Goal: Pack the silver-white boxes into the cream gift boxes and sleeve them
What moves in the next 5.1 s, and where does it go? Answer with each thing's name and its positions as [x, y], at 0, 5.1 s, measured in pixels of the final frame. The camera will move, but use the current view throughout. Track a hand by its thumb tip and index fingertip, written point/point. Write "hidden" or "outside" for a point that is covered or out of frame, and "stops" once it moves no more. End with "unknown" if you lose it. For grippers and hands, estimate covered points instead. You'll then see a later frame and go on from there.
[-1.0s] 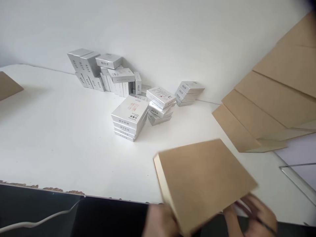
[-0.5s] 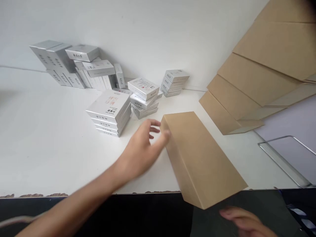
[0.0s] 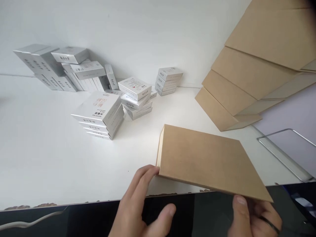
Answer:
cream gift box with hinged lid: [210, 161] [191, 132]
silver-white box with red lettering: [97, 108] [185, 190]
silver-white box with red lettering: [96, 126] [244, 213]
left hand: [164, 198]/[156, 167] [195, 209]/[168, 154]
right hand: [237, 192]/[251, 187] [247, 231]/[234, 161]

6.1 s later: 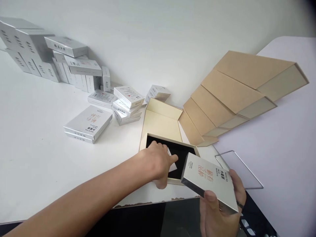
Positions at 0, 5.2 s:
silver-white box with red lettering: [209, 182] [161, 177]
left hand: [161, 185]/[174, 160] [177, 151]/[159, 128]
right hand: [207, 181]/[234, 173] [180, 205]/[187, 202]

